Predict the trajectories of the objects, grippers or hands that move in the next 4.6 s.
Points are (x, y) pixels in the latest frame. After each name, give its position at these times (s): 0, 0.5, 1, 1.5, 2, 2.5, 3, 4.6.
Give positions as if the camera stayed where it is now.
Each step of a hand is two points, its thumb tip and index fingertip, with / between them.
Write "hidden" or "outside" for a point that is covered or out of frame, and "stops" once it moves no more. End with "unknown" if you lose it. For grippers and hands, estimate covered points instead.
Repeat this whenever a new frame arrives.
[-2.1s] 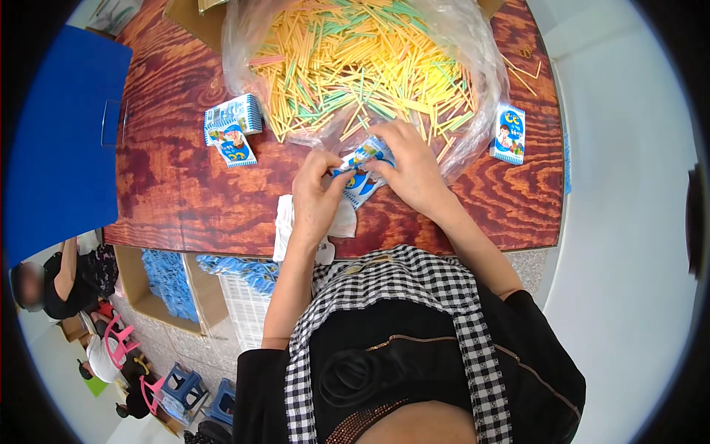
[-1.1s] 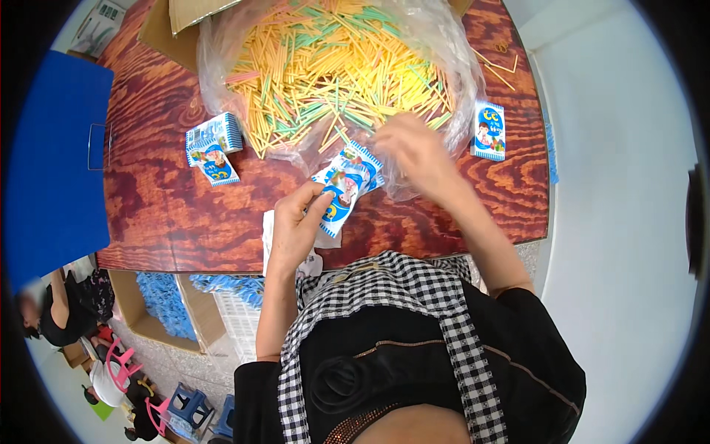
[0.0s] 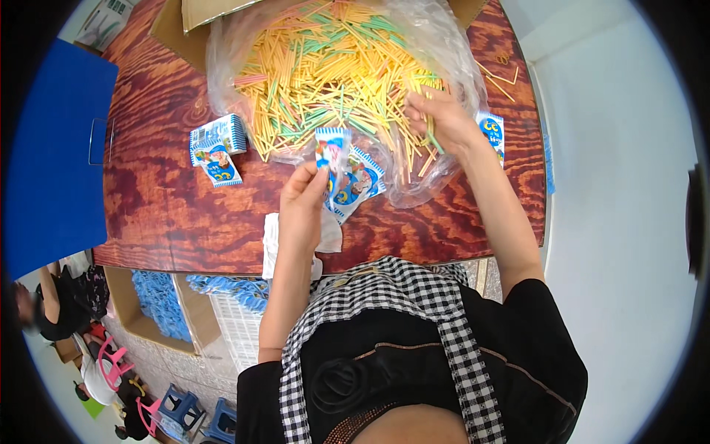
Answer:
blue and white candy packet: (331, 161) (359, 112) (375, 125) (414, 165) (291, 159) (290, 167) (290, 169) (345, 181)
bunch of mostly yellow candy sticks: (427, 114) (397, 107) (396, 118) (395, 130) (394, 144) (385, 151) (384, 153) hidden
left hand: (325, 170)/(333, 162) (363, 122)/(370, 108) (356, 126)/(363, 113) (396, 159)/(397, 152) (282, 168)/(286, 162) (283, 175)/(292, 174) (282, 178)/(289, 175) (334, 185)/(336, 172)
right hand: (407, 98)/(407, 107) (387, 104)/(377, 102) (381, 122)/(373, 114) (369, 160)/(367, 130) (378, 148)/(371, 151) (371, 156)/(363, 157) (369, 158)/(362, 160) (351, 169)/(331, 141)

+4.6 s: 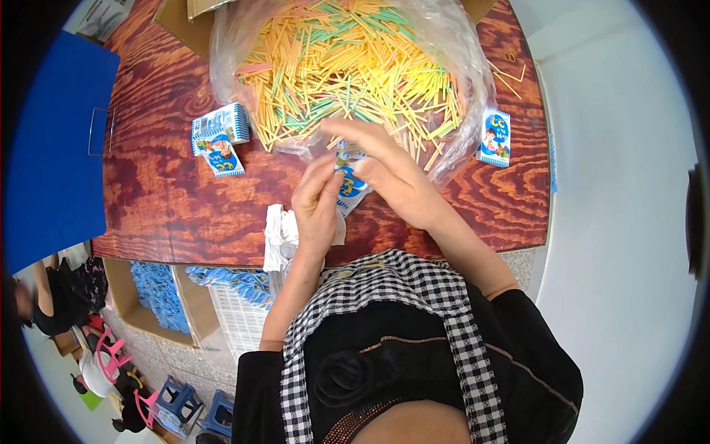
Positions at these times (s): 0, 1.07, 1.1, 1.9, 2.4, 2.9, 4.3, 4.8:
blue and white candy packet: (351, 173) (362, 180) (362, 180) (357, 184) (345, 182) (217, 184) (222, 168) (222, 168)
blue and white candy packet: (351, 200) (351, 200) (351, 200) (351, 200) (351, 200) (343, 179) (353, 187) (352, 185)
left hand: (338, 177)/(341, 163) (348, 185)/(353, 172) (347, 186)/(352, 173) (348, 188)/(349, 173) (343, 185)/(340, 167) (205, 175)/(210, 176) (337, 185)/(333, 186) (338, 183)/(341, 182)
right hand: (358, 161)/(338, 132) (370, 151)/(379, 139) (370, 149)/(378, 137) (373, 166)/(373, 157) (359, 176)/(349, 150) (356, 187)/(354, 175) (365, 164)/(374, 164) (445, 84)/(435, 75)

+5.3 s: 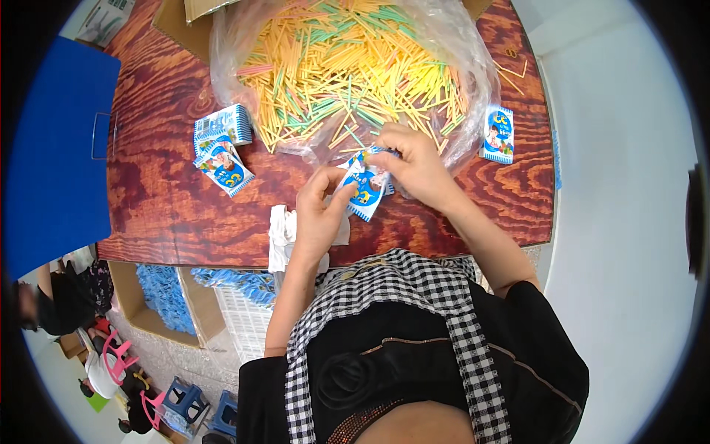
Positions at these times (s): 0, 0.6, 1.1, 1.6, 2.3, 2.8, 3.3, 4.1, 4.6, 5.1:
blue and white candy packet: (365, 185) (359, 184) (356, 182) (341, 129) (401, 151) (376, 150) (344, 149) (300, 154) (305, 158) (305, 160)
bunch of yellow candy sticks: hidden (432, 75) (432, 79) (401, 107) (405, 129) (407, 145) (393, 143) (393, 158) stops
left hand: (351, 187)/(350, 180) (346, 183)/(347, 177) (341, 181)/(342, 175) (339, 133)/(354, 122) (358, 142)/(358, 126) (369, 154)/(375, 131) (341, 154)/(361, 150) (289, 168)/(297, 161) (296, 171)/(304, 163) (298, 175)/(306, 167)
right hand: (372, 161)/(379, 158) (443, 83)/(431, 69) (437, 84)/(429, 73) (393, 97)/(381, 99) (376, 152)/(369, 140) (385, 151)/(374, 139) (379, 147)/(373, 146) (371, 158)/(361, 159) stops

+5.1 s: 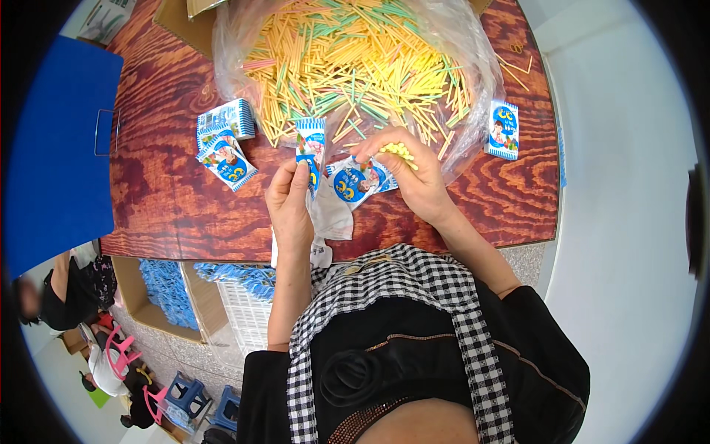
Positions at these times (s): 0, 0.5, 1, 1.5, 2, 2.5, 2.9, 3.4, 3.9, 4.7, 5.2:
blue and white candy packet: (309, 153) (360, 187) (365, 180) (364, 177) (365, 185) (355, 183) (348, 188) (341, 208) (330, 190) (233, 186) (229, 147)
bunch of yellow candy sticks: (399, 153) (408, 118) (393, 135) (379, 127) (383, 135) (376, 141) hidden hidden hidden hidden hidden
left hand: (303, 168)/(311, 160) (344, 188)/(347, 178) (347, 185)/(349, 173) (346, 185)/(350, 171) (344, 187)/(351, 174) (339, 186)/(342, 171) (336, 182)/(337, 167) (337, 194)/(339, 177) (328, 182)/(330, 174) (214, 177)/(222, 177) (216, 144)/(209, 141)
right hand: (378, 154)/(369, 153) (411, 104)/(389, 109) (390, 120)/(374, 120) (366, 125)/(351, 129) (374, 117)/(353, 113) (364, 138)/(348, 140) (343, 155)/(332, 149) (335, 186)/(332, 176) (340, 184)/(336, 170) (311, 179)/(309, 168) (360, 160)/(358, 159)

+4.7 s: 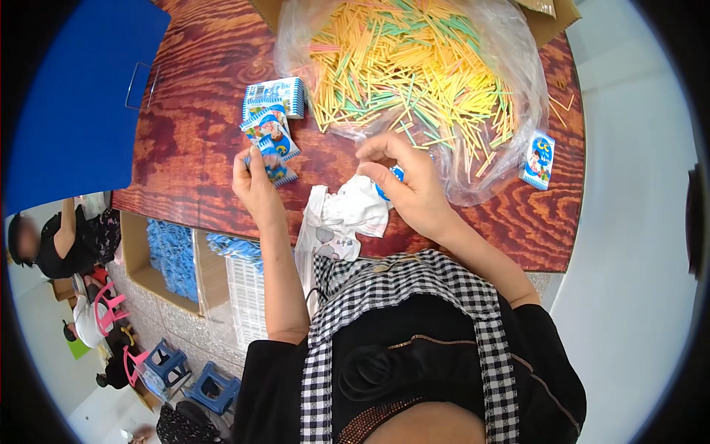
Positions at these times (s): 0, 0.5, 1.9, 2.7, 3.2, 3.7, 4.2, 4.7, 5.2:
blue and white candy packet: (272, 162) (274, 123) (278, 143) stops
blue and white candy packet: (389, 183) (396, 181) (392, 178) (399, 188) (395, 181) (385, 175) (374, 170) (378, 130) (391, 92)
bunch of green and yellow candy sticks: hidden hidden hidden hidden hidden hidden hidden (456, 61) (445, 74)
left hand: (255, 150)/(263, 151) (262, 117)/(255, 113) (384, 179)/(367, 172) (391, 186)/(386, 187) (373, 183)/(374, 179) (370, 178)/(369, 175) (359, 176)/(360, 173) (361, 138)/(366, 133) (378, 97)/(387, 91)
right hand: (364, 169)/(363, 158) (408, 161)/(407, 161) (434, 152)/(433, 146) (413, 164)/(420, 168) (412, 109)/(412, 97) (390, 103)/(394, 73) (402, 95)/(401, 86) (455, 54)/(449, 62) (451, 70)/(434, 68)

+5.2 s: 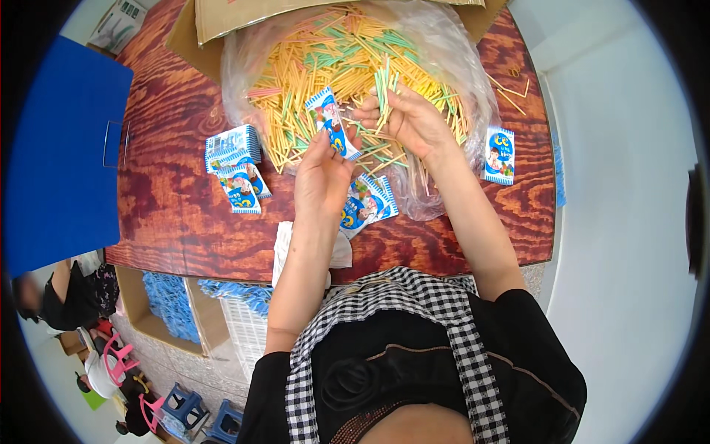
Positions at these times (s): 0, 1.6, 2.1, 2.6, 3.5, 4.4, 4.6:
blue and white candy packet: (333, 124) (343, 148) (332, 198) (302, 189) (352, 175) (309, 191) (300, 191)
bunch of green and yellow candy sticks: (384, 93) (381, 139) (384, 157) (374, 130) (397, 149) (390, 170) (388, 172)
left hand: (322, 131)/(331, 122) (330, 156)/(344, 143) (322, 201)/(326, 196) (291, 192)/(295, 186) (339, 178)/(356, 162) (298, 195)/(310, 191) (289, 194)/(300, 193)
right hand: (389, 88)/(372, 89) (369, 145)/(365, 143) (376, 175)/(372, 158) (385, 138)/(384, 132) (393, 148)/(382, 148) (372, 176)/(362, 177) (371, 178)/(362, 179)

